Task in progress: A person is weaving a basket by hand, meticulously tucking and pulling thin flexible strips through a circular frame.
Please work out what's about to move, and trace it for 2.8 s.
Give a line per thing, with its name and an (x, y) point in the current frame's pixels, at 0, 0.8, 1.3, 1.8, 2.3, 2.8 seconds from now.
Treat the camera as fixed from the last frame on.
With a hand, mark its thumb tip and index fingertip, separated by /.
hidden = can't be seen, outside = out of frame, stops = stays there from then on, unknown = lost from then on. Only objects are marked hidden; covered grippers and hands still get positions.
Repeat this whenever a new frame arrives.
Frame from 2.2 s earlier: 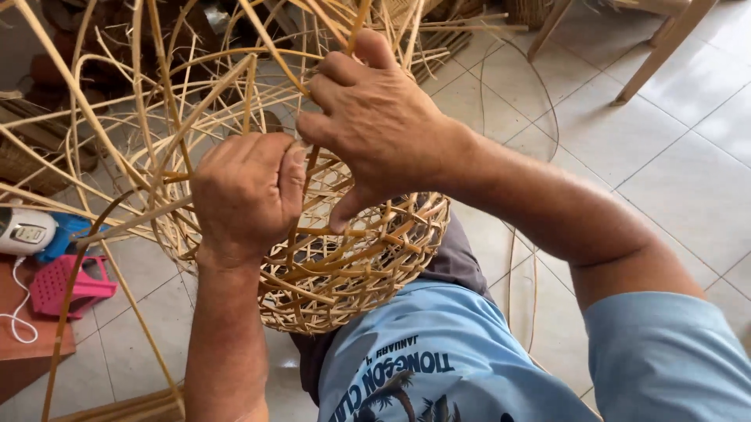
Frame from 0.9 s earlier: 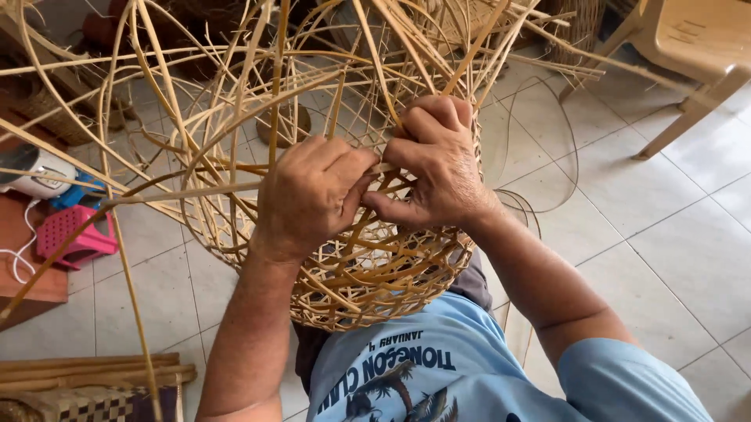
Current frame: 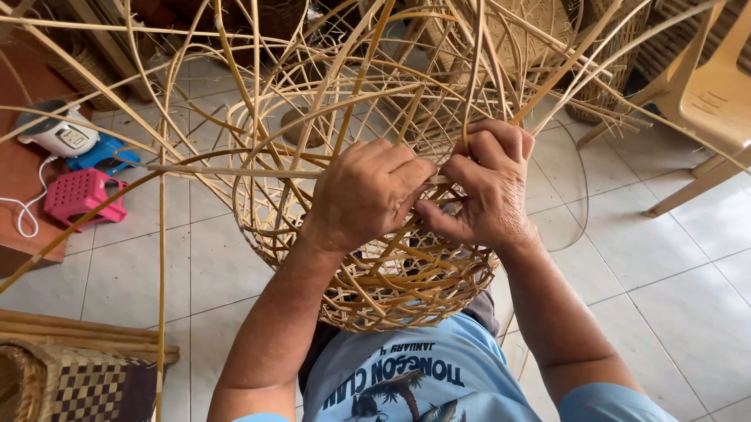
partly woven rattan basket: (366, 205) (363, 209) (371, 207) (392, 209) (379, 212) (372, 206)
left hand: (423, 175)/(420, 173) (425, 175)/(420, 175) (425, 178)/(434, 157) (304, 201)/(292, 157) (226, 140)/(208, 105) (250, 152)/(232, 73)
right hand: (406, 201)/(448, 182) (410, 200)/(449, 183) (410, 200)/(449, 183) (399, 193)/(438, 178) (402, 189)/(434, 170) (399, 190)/(436, 172)

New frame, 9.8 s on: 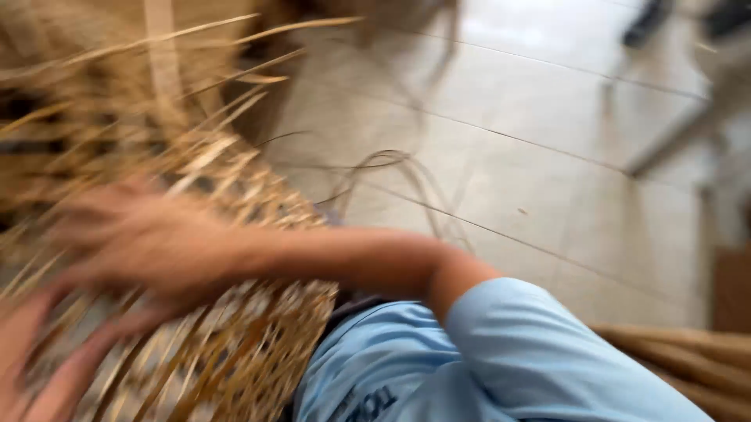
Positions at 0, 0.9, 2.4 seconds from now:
partly woven rattan basket: (164, 299) (139, 337) (156, 312)
left hand: (123, 320)/(103, 269) (136, 317)/(85, 298) (52, 370)/(23, 352)
right hand: (103, 340)/(80, 280) (180, 284)/(63, 234) (101, 269)/(149, 242)

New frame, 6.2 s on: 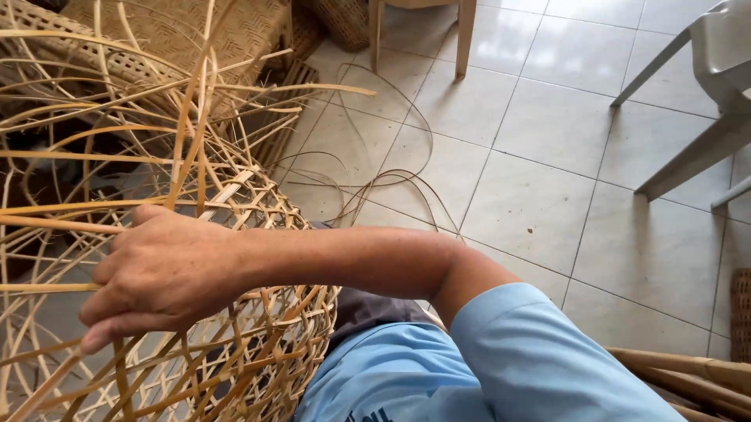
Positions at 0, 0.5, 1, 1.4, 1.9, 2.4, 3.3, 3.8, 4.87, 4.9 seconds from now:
partly woven rattan basket: (176, 305) (181, 297) (165, 345) (134, 390) (160, 375) outside (124, 405) outside outside outside
right hand: (105, 345)/(140, 322) (104, 341)/(137, 316) (95, 332)/(134, 311) (68, 352)/(133, 318) (114, 295)/(165, 284) (118, 278)/(170, 263) (111, 254)/(169, 245) (64, 387)/(113, 341) (38, 377)/(98, 329) (43, 374)/(102, 327)

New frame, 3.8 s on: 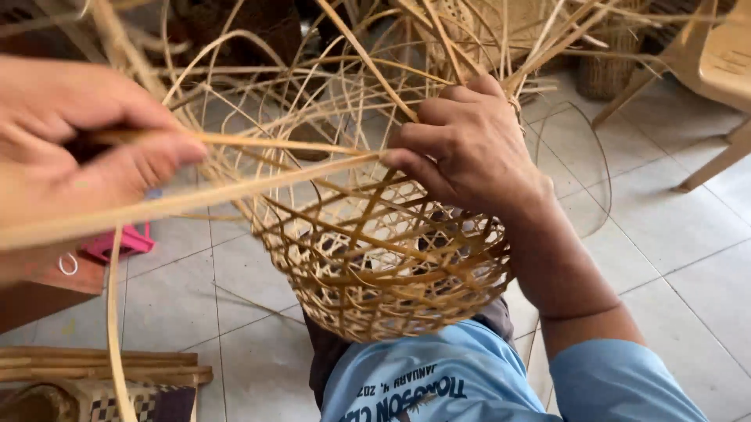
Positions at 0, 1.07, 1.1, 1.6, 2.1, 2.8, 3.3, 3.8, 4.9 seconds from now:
partly woven rattan basket: (378, 211) (350, 203) (345, 205) (359, 195) (364, 186) (378, 187) (363, 181) (369, 185) (367, 190)
left hand: (194, 147)/(181, 148) (230, 309)/(213, 294) (219, 289)/(210, 276) (135, 83)/(154, 103) unknown
right hand: (384, 152)/(406, 148) (353, 134)/(380, 134) (355, 135)/(382, 135) (352, 116)/(378, 128) (357, 97)/(387, 115) (364, 104)/(388, 124) (354, 105)/(377, 120) (361, 121)/(385, 131) (377, 129)/(367, 130)

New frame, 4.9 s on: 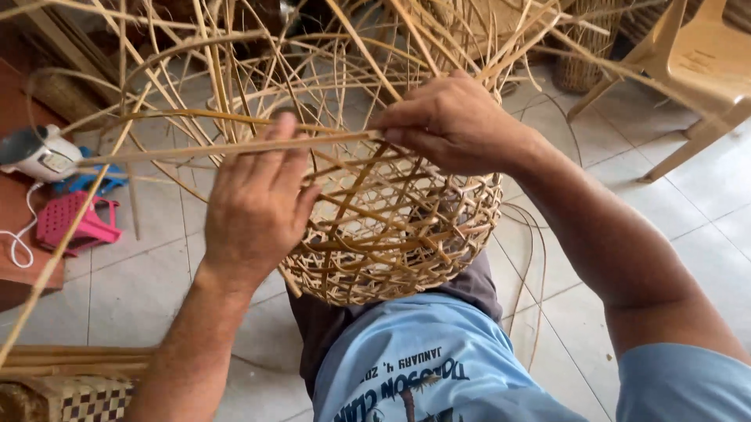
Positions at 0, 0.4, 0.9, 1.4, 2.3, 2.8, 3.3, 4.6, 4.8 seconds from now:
partly woven rattan basket: (373, 188) (366, 186) (377, 192) (375, 195) (375, 201) (372, 201) (364, 200) (355, 189) (358, 191)
left hand: (321, 179)/(309, 136) (325, 132)/(321, 112) (297, 145)/(297, 143) (299, 107)/(292, 122) (356, 153)/(342, 175) (359, 148)/(337, 170) (339, 203)/(298, 151) (360, 177)/(355, 179) (372, 171)/(367, 174)
right hand: (386, 131)/(375, 132) (386, 148)/(379, 147) (392, 150)/(390, 152) (386, 145)/(410, 156) (350, 185)/(388, 157) (361, 207)/(403, 172) (368, 167)/(401, 167) (487, 192)/(512, 134) (499, 189)/(492, 155)

